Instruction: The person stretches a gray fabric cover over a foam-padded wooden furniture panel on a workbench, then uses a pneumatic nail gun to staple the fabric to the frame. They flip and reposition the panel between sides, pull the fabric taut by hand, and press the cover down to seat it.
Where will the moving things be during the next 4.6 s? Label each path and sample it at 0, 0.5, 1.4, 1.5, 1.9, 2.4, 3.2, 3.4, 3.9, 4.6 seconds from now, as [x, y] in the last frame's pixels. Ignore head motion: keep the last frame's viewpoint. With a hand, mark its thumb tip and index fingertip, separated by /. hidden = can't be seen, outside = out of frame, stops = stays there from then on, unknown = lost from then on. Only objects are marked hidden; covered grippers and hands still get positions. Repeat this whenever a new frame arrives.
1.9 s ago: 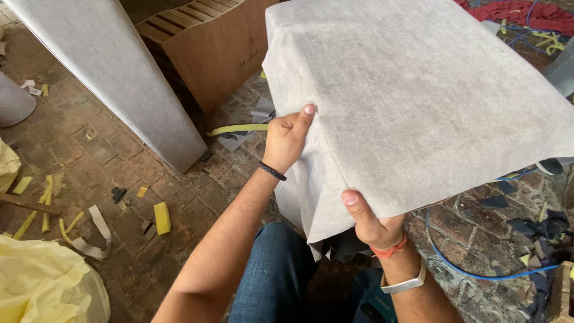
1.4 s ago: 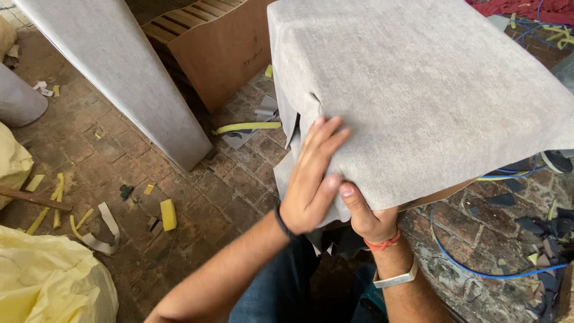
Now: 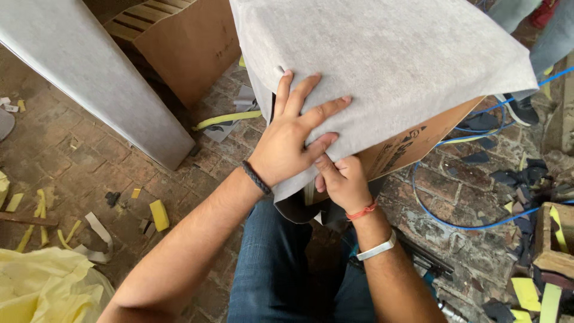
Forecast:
gray fabric cover: [372, 63] [371, 79] [369, 59] [369, 57] [368, 48] [369, 41] [358, 41] [352, 44] [350, 47] [345, 43]
blue pneumatic staple gun: [395, 260] [382, 260] [369, 207] [367, 214] [380, 257] [429, 274] [429, 274] [429, 274] [429, 274] [483, 233]
left hand: [333, 139]/[345, 103] [332, 146]/[358, 102] [324, 168]/[361, 112] [326, 174]/[354, 106] [375, 94]/[381, 57] [391, 80]/[394, 48] [451, 94]/[484, 61] [450, 94]/[490, 64] [452, 97]/[503, 72] [449, 107]/[504, 75]
right hand: [315, 157]/[312, 161] [379, 288]/[397, 246] [360, 223]/[367, 207] [365, 229]/[371, 199] [367, 274]/[375, 246] [425, 186]/[425, 158] [478, 99]/[463, 89] [515, 82]/[492, 72] [381, 224]/[385, 233] [405, 228]/[414, 217]

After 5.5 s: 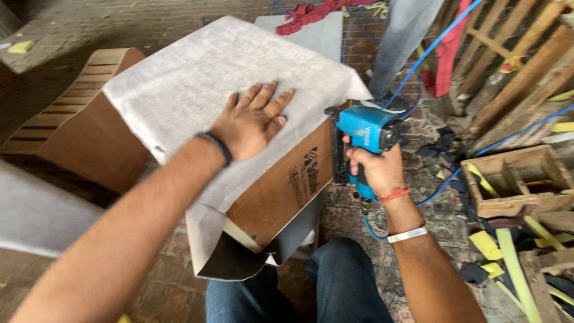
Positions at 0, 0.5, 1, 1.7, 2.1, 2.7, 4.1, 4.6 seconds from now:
gray fabric cover: [229, 94] [230, 90] [232, 84] [218, 93] [218, 99] [213, 99] [244, 118] [260, 123]
blue pneumatic staple gun: [366, 139] [314, 179] [255, 219] [384, 172] [391, 139] [386, 136] [341, 272] [336, 269]
left hand: [294, 120]/[303, 85] [270, 163]/[300, 106] [255, 101]/[286, 86] [352, 92]/[352, 82] [362, 91]/[342, 107] [364, 84]/[349, 92] [333, 214]/[331, 194] [272, 264]/[278, 260]
right hand: [352, 153]/[348, 134] [313, 184]/[313, 170] [280, 220]/[287, 214] [366, 186]/[368, 174] [374, 148]/[364, 142] [366, 146]/[356, 142] [349, 301]/[346, 265] [340, 282]/[342, 263]

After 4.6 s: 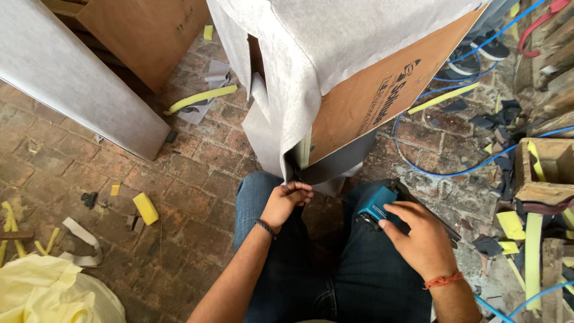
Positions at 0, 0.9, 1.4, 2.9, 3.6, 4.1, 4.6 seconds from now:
gray fabric cover: [332, 36] outside outside [316, 20] [294, 22] [295, 31] [303, 2]
foam-padded plywood box frame: [350, 90] [346, 71] [349, 55] [316, 67] [300, 69] [316, 88] [318, 66]
left hand: [304, 193]/[310, 191] [278, 108]/[285, 100] [273, 60]/[273, 76] [250, 124]/[261, 122] [229, 61]/[149, 3] [219, 91]/[243, 82] [283, 118]/[306, 72]
right hand: [382, 222]/[387, 206] [328, 96]/[337, 11] [342, 41]/outside [196, 47]/[240, 46] outside [453, 7]/outside [385, 82]/outside

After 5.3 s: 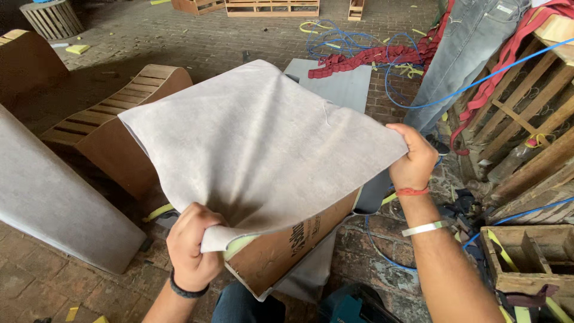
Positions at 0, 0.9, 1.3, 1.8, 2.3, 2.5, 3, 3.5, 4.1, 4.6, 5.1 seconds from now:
gray fabric cover: [260, 148] [227, 136] [226, 129] [230, 130] [252, 143] [251, 134] [252, 124] [259, 122] [256, 121] [259, 113] [268, 123]
foam-padded plywood box frame: [278, 211] [272, 208] [268, 207] [271, 207] [271, 202] [276, 204] [274, 198] [270, 187] [254, 188] [260, 196] [261, 197]
left hand: [218, 226]/[222, 222] [325, 142]/[328, 135] [327, 164]/[327, 158] [330, 172]/[328, 162] [225, 283]/[246, 197] [239, 231]/[244, 209] [231, 215]/[221, 209] [261, 194]/[261, 199] [288, 206]/[295, 193] [279, 163]/[278, 162] [270, 199]/[276, 194]
right hand: [391, 136]/[393, 124] [352, 123]/[350, 108] [359, 145]/[356, 126] [340, 176]/[332, 156] [322, 189]/[310, 157] [320, 155]/[314, 148] [322, 192]/[318, 170] [334, 139]/[328, 145] [305, 231]/[292, 183] [294, 185]/[303, 175] [307, 215]/[304, 207]

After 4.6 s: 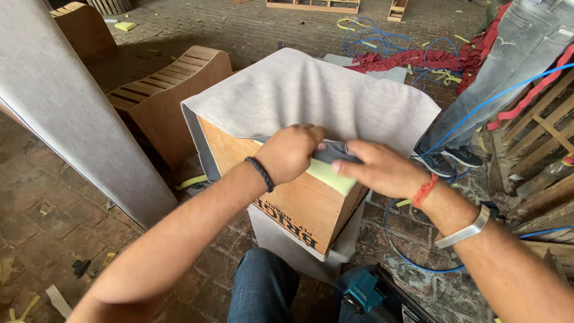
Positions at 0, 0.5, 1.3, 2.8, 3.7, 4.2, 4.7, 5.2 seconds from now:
gray fabric cover: [309, 99] [316, 110] [309, 133] [307, 125] [303, 135] [313, 125] [302, 117] [302, 121]
blue pneumatic staple gun: [372, 294] [372, 294] [372, 294] [398, 244] [374, 285] [381, 307] [392, 272] [392, 272]
left hand: [321, 147]/[320, 147] [307, 180]/[312, 176] [352, 182]/[356, 150] [311, 196]/[351, 141] [346, 213]/[347, 144] [343, 200]/[357, 155] [349, 201]/[360, 168] [327, 206]/[340, 185]
right hand: [334, 169]/[342, 161] [341, 198]/[340, 191] [335, 224]/[331, 219] [380, 258]/[385, 233] [359, 304]/[369, 272] [371, 292]/[371, 271] [345, 103]/[358, 84] [366, 95]/[385, 88]

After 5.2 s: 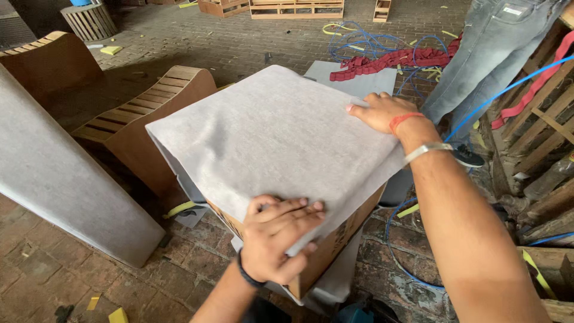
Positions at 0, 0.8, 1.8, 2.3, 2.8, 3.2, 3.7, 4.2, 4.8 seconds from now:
foam-padded plywood box frame: [283, 197] [291, 205] [298, 222] stops
blue pneumatic staple gun: [359, 314] [359, 314] [359, 314] [359, 314] [359, 314] [359, 314] [359, 314] outside [455, 271]
left hand: [307, 242]/[319, 217] [258, 186]/[252, 153] [376, 162]/[386, 135] [390, 183]/[407, 153] [389, 192]/[412, 161] [390, 191]/[418, 169] [379, 196]/[415, 186] [378, 192]/[416, 184] [367, 201]/[417, 184]
right hand: [347, 108]/[368, 97] [369, 177]/[383, 150] [337, 209]/[331, 208] [411, 196]/[393, 181] [408, 193]/[403, 179] [422, 186]/[410, 177] [375, 245]/[373, 252] outside [406, 249]/[411, 242]

